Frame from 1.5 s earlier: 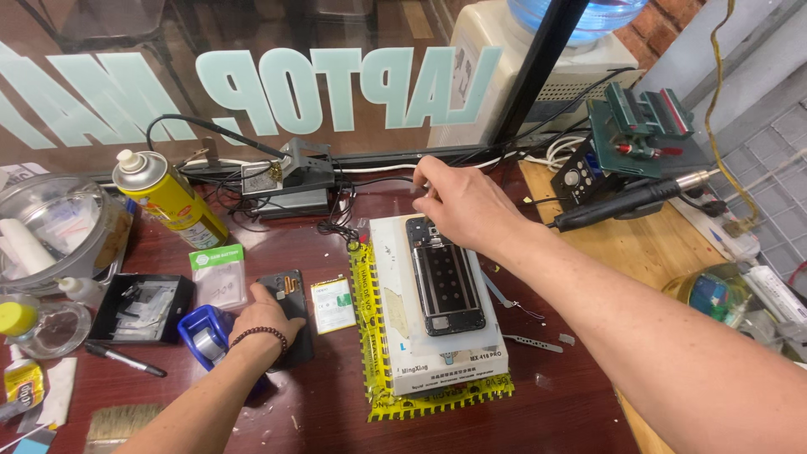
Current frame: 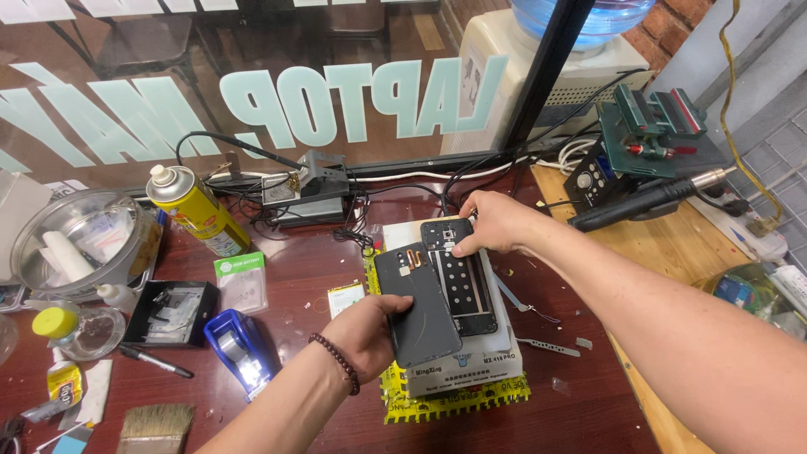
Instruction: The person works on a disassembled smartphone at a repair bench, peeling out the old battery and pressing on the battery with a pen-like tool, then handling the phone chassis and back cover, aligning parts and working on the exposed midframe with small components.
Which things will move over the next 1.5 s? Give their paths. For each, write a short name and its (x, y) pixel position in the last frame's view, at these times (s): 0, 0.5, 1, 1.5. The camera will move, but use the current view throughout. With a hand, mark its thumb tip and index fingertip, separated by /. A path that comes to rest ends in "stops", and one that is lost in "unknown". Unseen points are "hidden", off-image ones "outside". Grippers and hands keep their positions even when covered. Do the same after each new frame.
black phone back cover: (416, 304) (410, 307) (393, 208) (449, 224)
open smartphone chassis: (459, 277) (475, 271) (439, 270) (442, 274)
thin pen-like screwdriver: hidden (556, 262) (532, 325) (512, 248)
left hand: (405, 298)/(420, 298) (400, 301)/(418, 303) (375, 222)/(372, 209) (429, 226)/(439, 214)
right hand: (457, 255)/(464, 220) (494, 215)/(496, 220) (492, 259)/(494, 261) (496, 241)/(497, 232)

